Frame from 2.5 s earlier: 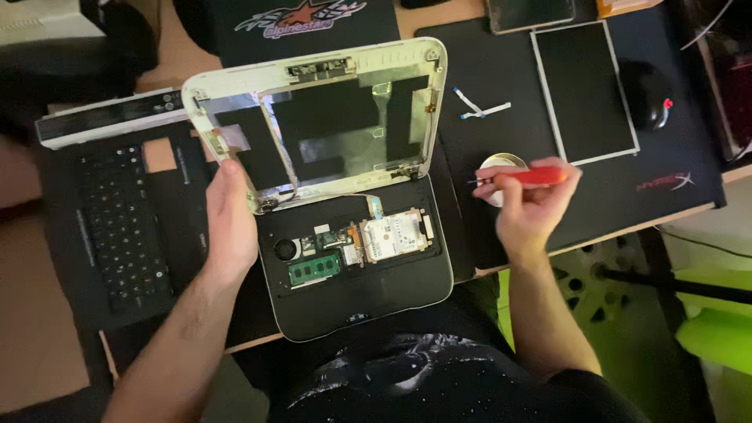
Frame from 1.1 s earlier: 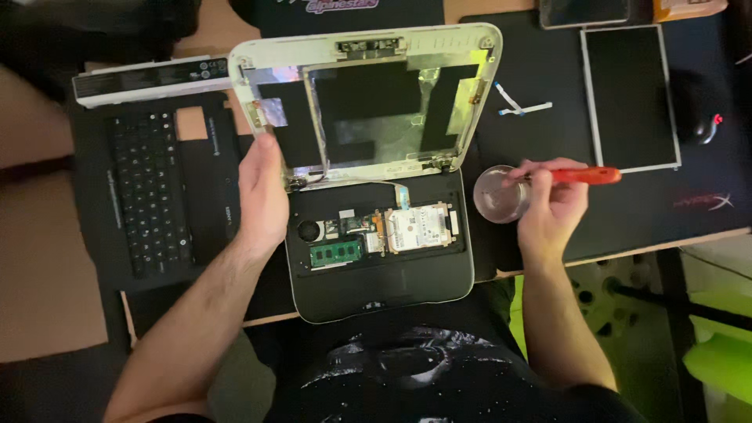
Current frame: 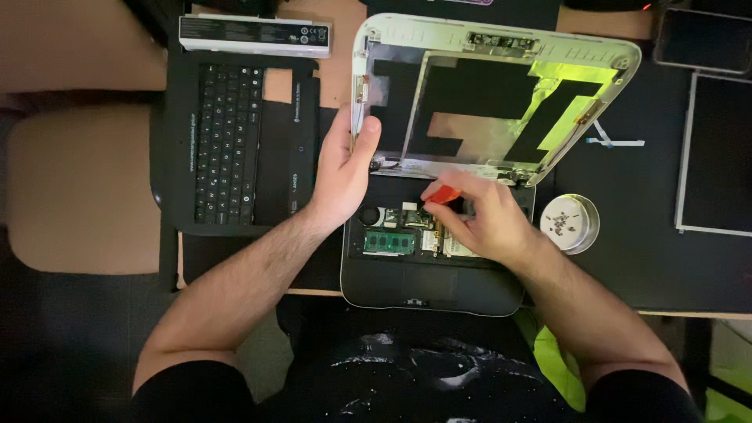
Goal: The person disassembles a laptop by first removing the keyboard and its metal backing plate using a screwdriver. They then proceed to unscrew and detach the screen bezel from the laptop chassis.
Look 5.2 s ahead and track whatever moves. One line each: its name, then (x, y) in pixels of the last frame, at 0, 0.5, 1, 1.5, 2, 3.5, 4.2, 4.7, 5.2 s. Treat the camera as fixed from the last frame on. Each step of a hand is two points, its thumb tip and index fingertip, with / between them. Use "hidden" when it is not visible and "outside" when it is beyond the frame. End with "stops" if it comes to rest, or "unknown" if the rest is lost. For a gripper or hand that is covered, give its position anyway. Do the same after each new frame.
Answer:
red-orange screwdriver: (443, 195) (436, 213) (451, 212) (438, 207) (444, 215) (436, 203) (455, 195) (566, 198) (631, 213)
left hand: (371, 123)/(381, 119) (372, 124)/(379, 100) (376, 123)/(372, 86) (378, 121)/(372, 85) (372, 123)/(369, 91) (374, 121)/(372, 87) (374, 122)/(382, 97) (369, 120)/(375, 93) (360, 120)/(371, 95)
right hand: (424, 203)/(436, 176) (427, 214)/(433, 195) (437, 225)/(442, 205) (453, 206)/(421, 200) (441, 224)/(431, 206) (450, 204)/(417, 179) (446, 203)/(447, 181) (525, 215)/(545, 178) (602, 212)/(591, 209)

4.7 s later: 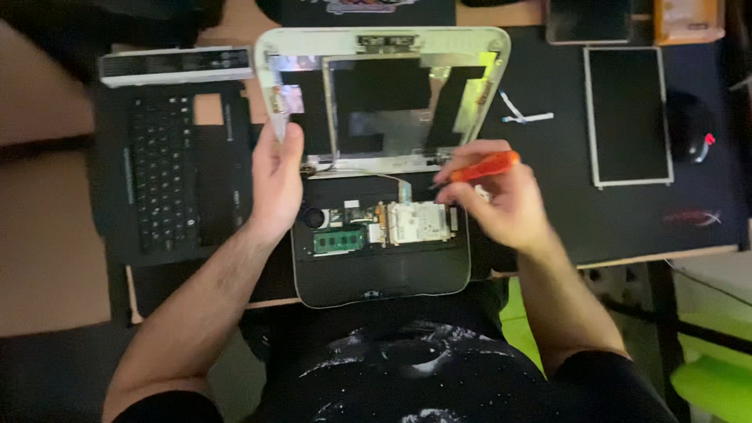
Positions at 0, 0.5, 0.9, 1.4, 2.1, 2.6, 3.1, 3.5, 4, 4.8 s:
red-orange screwdriver: (479, 169) (545, 175) (342, 188) (309, 183) (303, 190) (310, 188) (296, 187) (306, 191) (302, 191) (314, 175)
left hand: (293, 126)/(297, 103) (287, 128)/(296, 105) (300, 190)/(305, 156) (298, 195)/(308, 153) (298, 197)/(306, 165) (296, 196)/(307, 164) (297, 196)/(307, 162) (296, 196)/(306, 165) stops
right hand: (448, 190)/(460, 155) (522, 179)/(513, 178) (335, 203)/(326, 169) (301, 197)/(296, 171) (298, 199)/(290, 181) (300, 208)/(296, 180) (310, 183)/(284, 187) (318, 183)/(294, 175) (310, 183)/(292, 189) (311, 185)/(291, 167)

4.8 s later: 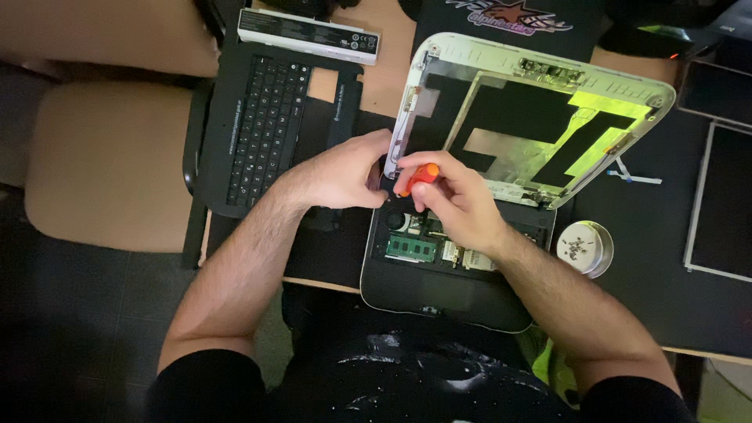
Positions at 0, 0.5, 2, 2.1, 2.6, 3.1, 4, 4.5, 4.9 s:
red-orange screwdriver: (421, 177) (413, 184) (413, 185) (415, 181) (416, 181) (415, 182) (409, 192) (407, 184) (414, 181)
right hand: (414, 186)/(401, 163) (414, 193)/(392, 161) (401, 198)/(391, 168) (405, 194)/(396, 164) (406, 193)/(396, 166) (406, 192)/(395, 166) (406, 209)/(402, 174) (418, 186)/(389, 174) (407, 190)/(397, 173)

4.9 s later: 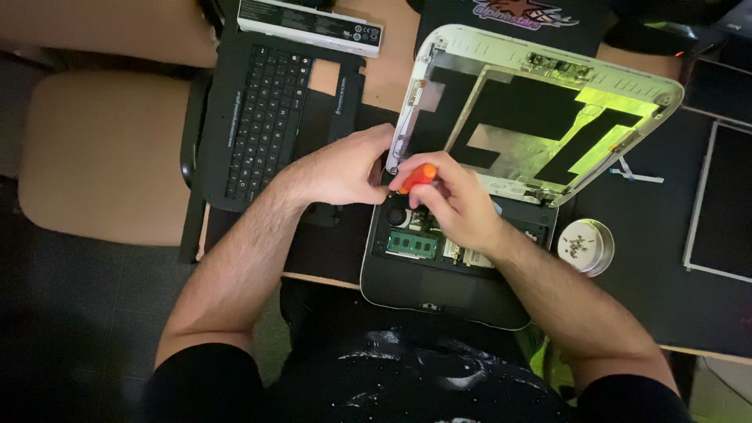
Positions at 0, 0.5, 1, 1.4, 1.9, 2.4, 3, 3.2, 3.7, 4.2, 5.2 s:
right hand: (410, 186)/(400, 169) (411, 188)/(400, 168) (410, 185)/(397, 167) (409, 186)/(394, 169) (410, 200)/(407, 175) (429, 181)/(400, 181) (429, 182)/(399, 178) (411, 198)/(400, 177) (416, 188)/(396, 173) (419, 190)/(398, 173) (423, 189)/(404, 173)

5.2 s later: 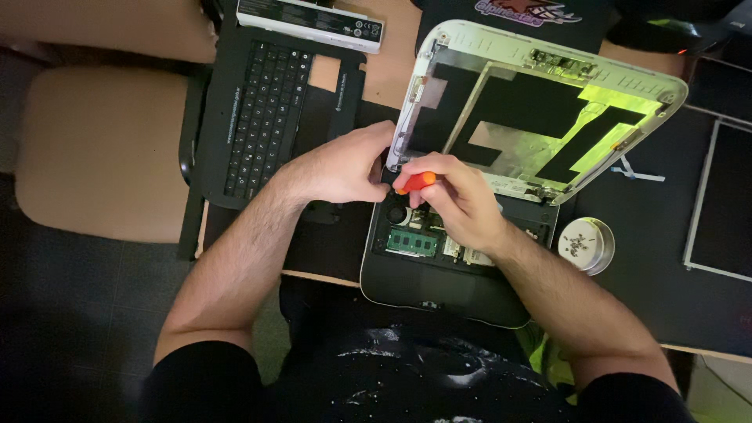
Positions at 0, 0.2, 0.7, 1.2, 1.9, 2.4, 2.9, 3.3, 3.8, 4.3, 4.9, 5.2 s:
red-orange screwdriver: (418, 182) (433, 183) (645, 270) (668, 271) (573, 290) (573, 291) (583, 296) (581, 294) (579, 299) (577, 299) stops
left hand: (391, 184)/(402, 156) (389, 185)/(407, 150) (387, 175)/(404, 158) (397, 169)/(401, 133) (393, 167)/(411, 131) (404, 167)/(417, 131) (401, 168)/(413, 129) (396, 168)/(406, 128) (399, 167)/(410, 128) (397, 169)/(406, 131) stops
right hand: (424, 187)/(405, 170) (442, 184)/(424, 167) (605, 265)/(634, 245) (628, 253)/(636, 254) (553, 286)/(559, 282) (551, 283)/(593, 283) (594, 307)/(570, 290) (603, 297)/(567, 283) (574, 295)/(560, 284) (587, 299)/(566, 280) (607, 298)/(571, 272) (594, 296)/(565, 271)

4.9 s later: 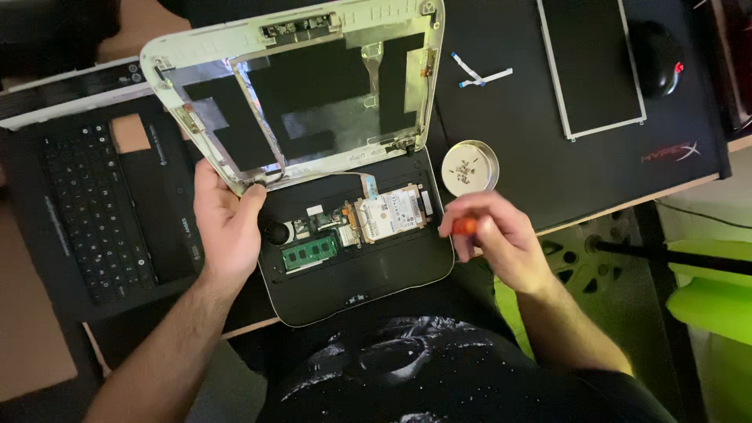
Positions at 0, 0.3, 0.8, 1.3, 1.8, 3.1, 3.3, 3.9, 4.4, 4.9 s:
red-orange screwdriver: (464, 226) (462, 229) (463, 222) (495, 210) (538, 167) (536, 166) (503, 189) (365, 250) stops
right hand: (485, 220)/(451, 210) (476, 223)/(446, 211) (444, 229)/(456, 207) (477, 203)/(466, 210) (514, 165)/(519, 162) (516, 165)/(491, 159) (467, 192)/(473, 197) (353, 259)/(364, 230) stops

